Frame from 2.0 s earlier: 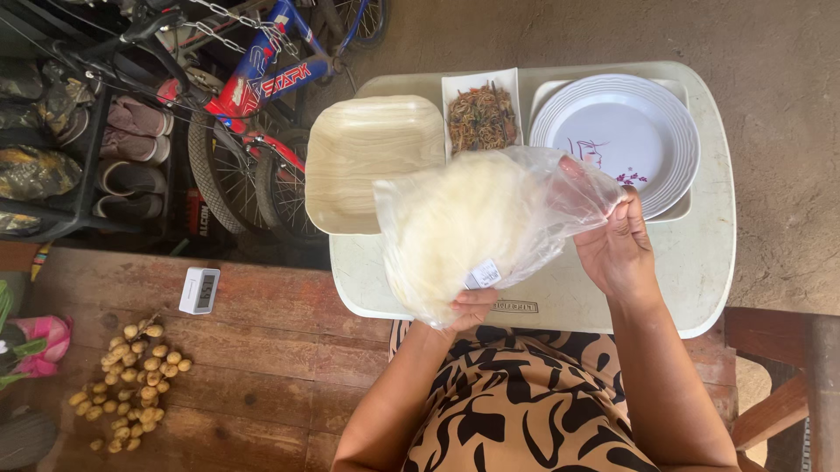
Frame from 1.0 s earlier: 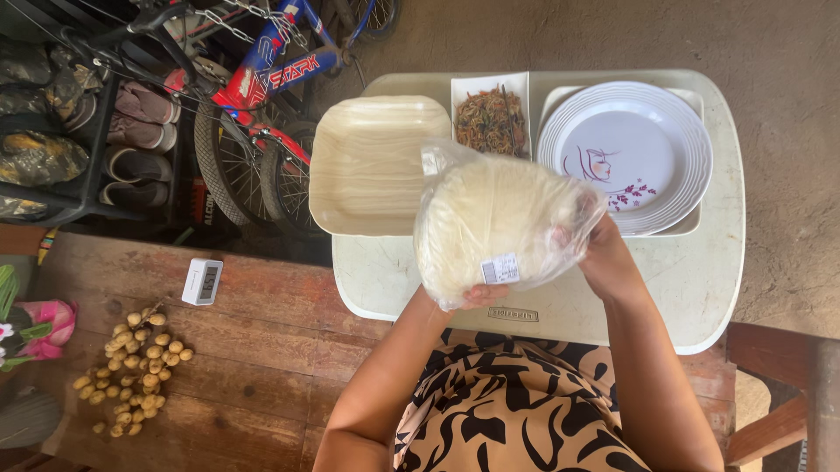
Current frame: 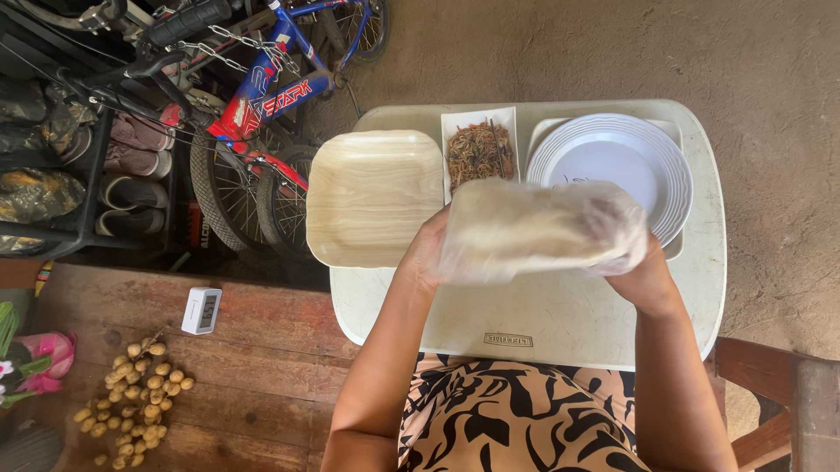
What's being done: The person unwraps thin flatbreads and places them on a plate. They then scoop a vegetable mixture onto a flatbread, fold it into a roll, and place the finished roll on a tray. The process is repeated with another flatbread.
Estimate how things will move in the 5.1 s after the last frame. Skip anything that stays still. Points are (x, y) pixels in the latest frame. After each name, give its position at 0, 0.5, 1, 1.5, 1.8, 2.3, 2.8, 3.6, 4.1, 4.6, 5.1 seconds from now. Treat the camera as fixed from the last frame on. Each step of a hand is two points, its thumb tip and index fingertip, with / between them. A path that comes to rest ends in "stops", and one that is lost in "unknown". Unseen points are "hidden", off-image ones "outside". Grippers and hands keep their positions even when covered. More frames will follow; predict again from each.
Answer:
clear plastic bag: (541, 232) (514, 232) (515, 237) (529, 227) (537, 214) (484, 232) (494, 244) (413, 271) (393, 283) (345, 372) (305, 400)
stack of thin flatbreads: (532, 233) (498, 227) (503, 232) (542, 224) (630, 191) (624, 200) (607, 202) stops
left hand: (456, 196)/(494, 192) (423, 198)/(436, 183) (445, 191)/(460, 177) (428, 167)/(428, 160) (433, 165)/(445, 168) (401, 162)/(433, 178) (473, 199)/(477, 192) (397, 281)/(382, 274) (368, 318)/(354, 298) (358, 377)/(334, 366) (401, 306)/(396, 301)
right hand: (576, 254)/(586, 209) (561, 247)/(567, 210) (537, 259)/(535, 247) (592, 246)/(583, 222) (659, 227)/(659, 205) (641, 209)/(659, 195) (535, 269)/(526, 215) (421, 304)/(405, 287) (381, 307)/(377, 290) (351, 369)/(320, 363) (487, 284)/(483, 273)

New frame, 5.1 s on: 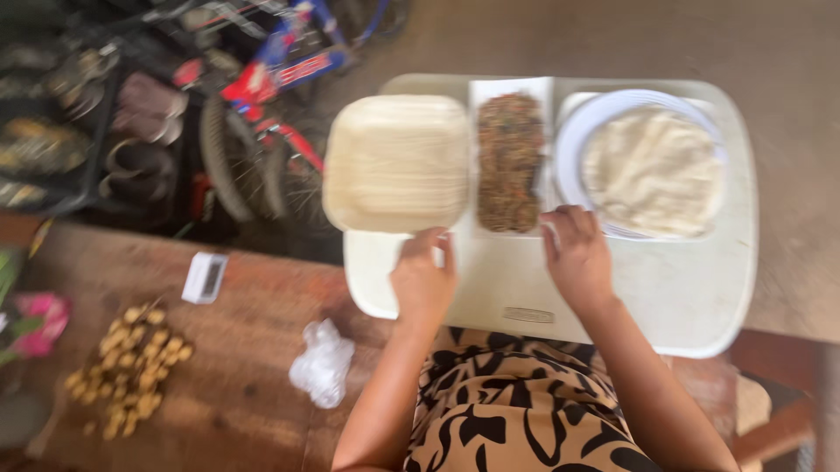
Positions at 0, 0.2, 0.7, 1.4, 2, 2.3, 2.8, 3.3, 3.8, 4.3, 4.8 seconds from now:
stack of thin flatbreads: (652, 172) (652, 172) (652, 172) (704, 165) (635, 218) (528, 285) (471, 310) (489, 312) (516, 304) (545, 291) (559, 297)
round white floral plate: (640, 165) (640, 165) (640, 165) (694, 155) (626, 208) (520, 276) (461, 302) (478, 305) (505, 296) (536, 285) (551, 290)
white square plate: (638, 168) (638, 168) (638, 168) (638, 168) (638, 168) (638, 168) (638, 168) (638, 168) (638, 168) (730, 165) (729, 175)
wood-grain square tray: (398, 164) (398, 164) (398, 164) (398, 164) (398, 164) (398, 164) (398, 164) (398, 164) (398, 164) (398, 164) (429, 133)
rectangular dish of vegetable mixture: (511, 159) (511, 159) (511, 159) (511, 159) (511, 159) (511, 159) (568, 169) (592, 156) (600, 145) (597, 136) (597, 136)
left hand: (446, 238)/(442, 233) (554, 232)/(550, 226) (635, 137)/(643, 102) (650, 90)/(642, 83) (569, 125)/(562, 116) (458, 210)/(453, 202) (392, 256)/(395, 251) (416, 255)/(417, 252) (447, 251)/(448, 247) (476, 241)/(467, 235) (411, 191)/(416, 194)
right hand: (540, 235)/(539, 222) (593, 242)/(602, 226) (744, 241)/(774, 231) (770, 239)/(786, 228) (760, 235)/(766, 237) (690, 237)/(679, 231) (581, 236)/(564, 236) (612, 226)/(586, 220) (625, 221)/(595, 227) (696, 246)/(663, 248) (701, 250)/(679, 245)

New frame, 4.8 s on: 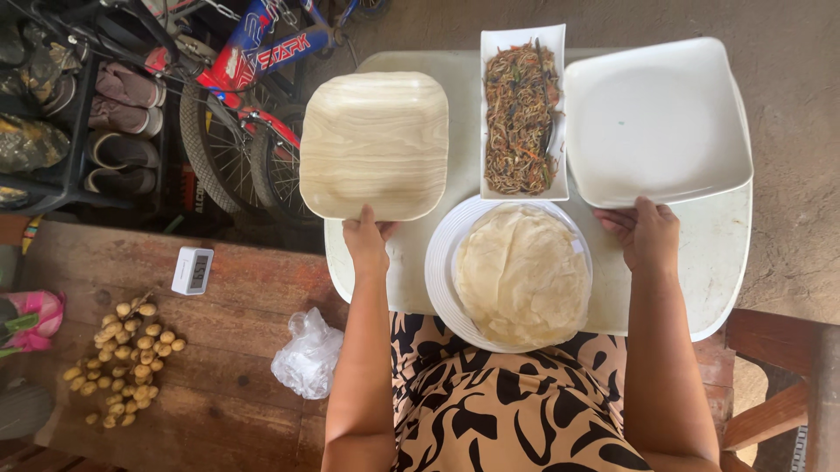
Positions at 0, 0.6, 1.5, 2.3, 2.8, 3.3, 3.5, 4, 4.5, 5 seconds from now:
white square plate: (656, 125) (711, 142) (764, 140) (814, 125) (813, 142) (799, 120) (794, 121) (657, 124) (495, 169) (442, 146)
wood-grain square tray: (374, 146) (387, 118) (387, 118) (387, 118) (387, 118) (387, 118) (387, 118) (389, 117) (308, 126) (372, 111)
rectangular dish of vegetable mixture: (522, 115) (522, 115) (526, 114) (599, 98) (627, 81) (646, 79) stops
left hand: (366, 202)/(373, 205) (421, 232)/(418, 230) (488, 197)/(471, 185) (505, 137)/(509, 103) (538, 53)/(528, 44) (528, 164)/(515, 144) (531, 121)/(526, 122) (353, 151)/(310, 139) (254, 177)/(245, 173) (308, 160)/(299, 153)
right hand: (646, 198)/(626, 198) (730, 219)/(716, 229) (789, 242)/(767, 238) (834, 250)/(820, 232) (831, 254)/(804, 254) (835, 248)/(808, 240) (834, 253)/(811, 248) (744, 200)/(721, 205) (589, 183)/(587, 179) (489, 145)/(488, 152)

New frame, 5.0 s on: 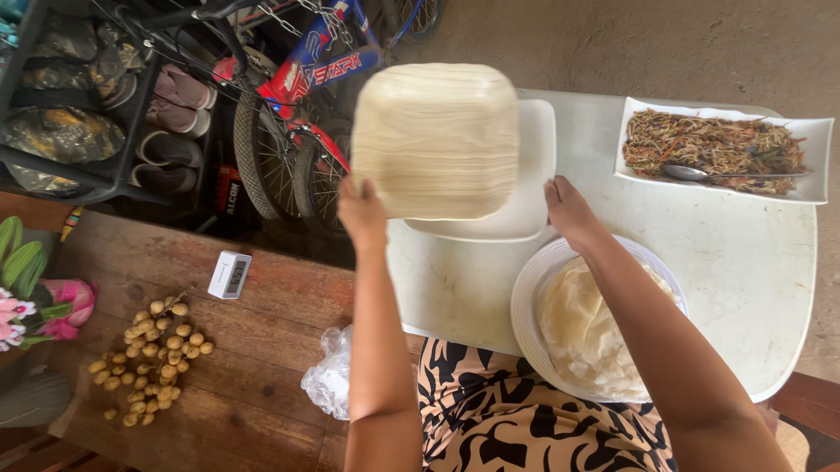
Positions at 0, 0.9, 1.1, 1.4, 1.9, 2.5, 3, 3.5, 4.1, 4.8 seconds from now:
stack of thin flatbreads: (597, 330) (597, 330) (597, 330) (614, 302) (626, 288) (635, 287) (629, 281) (626, 275) (633, 279) (632, 281)
round white floral plate: (593, 319) (593, 319) (593, 319) (601, 293) (617, 276) stops
white square plate: (505, 184) (477, 220) (477, 220) (477, 220) (477, 220) hidden hidden hidden hidden hidden
wood-grain square tray: (434, 142) (483, 147) (498, 146) stops
left hand: (367, 182)/(358, 174) (414, 186)/(388, 177) (500, 264)/(489, 249) (522, 274)/(519, 253) (592, 251)/(589, 233) (606, 249)/(598, 233) (585, 240)/(581, 220) (580, 239)/(589, 219) (669, 310)/(668, 252) (604, 263)/(589, 248)
right hand: (545, 185)/(542, 192) (689, 297)/(688, 288) (676, 306)/(679, 294) (677, 280)/(679, 271) (668, 260)/(667, 249) (637, 260)/(650, 244) (642, 241)/(654, 215) (650, 257)/(672, 215) (650, 267)/(653, 246) (641, 271)/(660, 242)

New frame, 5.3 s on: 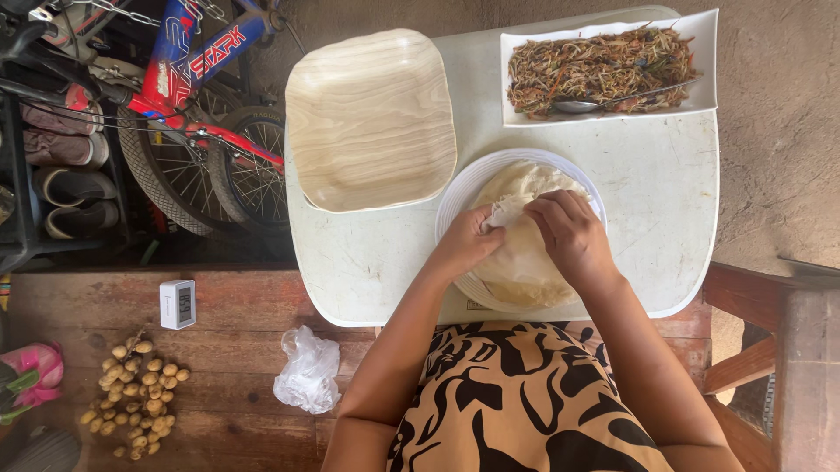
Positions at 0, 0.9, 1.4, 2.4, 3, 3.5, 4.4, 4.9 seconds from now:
stack of thin flatbreads: (530, 236) (532, 236) (529, 235) (531, 236) (540, 236) (526, 235) (419, 302) (409, 305)
round white floral plate: (520, 231) (520, 231) (520, 231) (520, 231) (520, 231) (512, 238) (403, 298) (392, 298)
wood-grain square tray: (371, 121) (371, 121) (371, 121) (371, 121) (371, 121) (371, 121) (359, 146) (354, 146)
small torn scrap of flatbread: hidden hidden hidden (570, 197) (640, 214) hidden hidden (421, 235)
left hand: (507, 232)/(512, 216) (522, 228)/(511, 218) (524, 227)/(511, 219) (509, 213)/(505, 208) (521, 206)/(500, 178) (448, 248)/(421, 227) (338, 291)/(319, 273) (394, 275)/(367, 246)
right hand: (533, 213)/(531, 205) (529, 217)/(528, 205) (546, 194)/(547, 192) (592, 182)/(588, 175) (651, 201)/(650, 191) (583, 222)/(599, 229) (444, 172)/(447, 190) (440, 180)/(399, 215)

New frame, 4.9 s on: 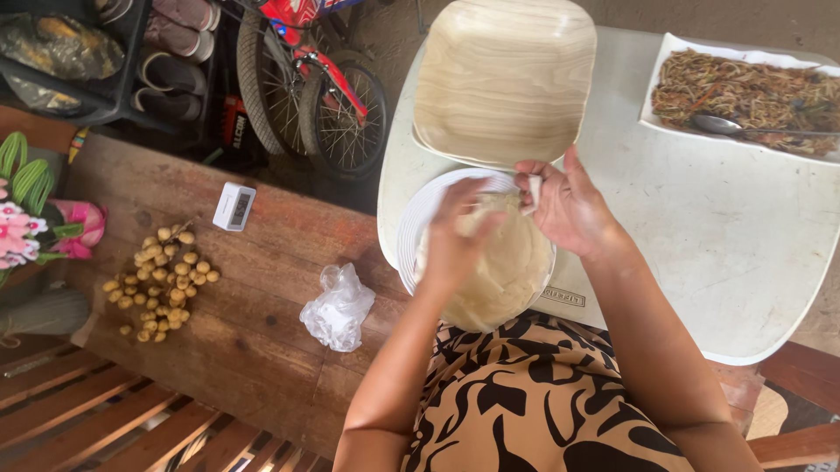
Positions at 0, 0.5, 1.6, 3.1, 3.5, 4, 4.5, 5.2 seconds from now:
stack of thin flatbreads: (488, 262) (488, 262) (488, 262) (488, 262) (488, 262) (488, 262) (476, 246) (469, 219)
round white floral plate: (475, 246) (475, 246) (475, 246) (475, 246) (475, 246) (475, 246) (469, 231) (465, 209)
white square plate: (479, 160) (479, 160) (490, 154) (561, 104) (668, 234) (674, 266) (666, 252) (666, 252)
wood-grain square tray: (505, 81) (505, 81) (502, 78) (413, 59) (477, 63) (505, 65) stops
small torn scrap of flatbread: (532, 193) (429, 243) (333, 300) stops
left hand: (500, 218)/(487, 182) (416, 238)/(420, 227) (364, 212)/(364, 199) (363, 132)/(356, 120) (419, 117)/(411, 107) (425, 130)/(419, 126) (398, 194)/(393, 187) (404, 162)/(401, 154)
right hand: (577, 142)/(519, 167) (483, 210)/(469, 206) (564, 127)/(583, 136) (639, 147)/(642, 119) (761, 290)/(751, 269) (747, 321)/(742, 305) (742, 310)/(791, 291) (750, 188)/(755, 177)

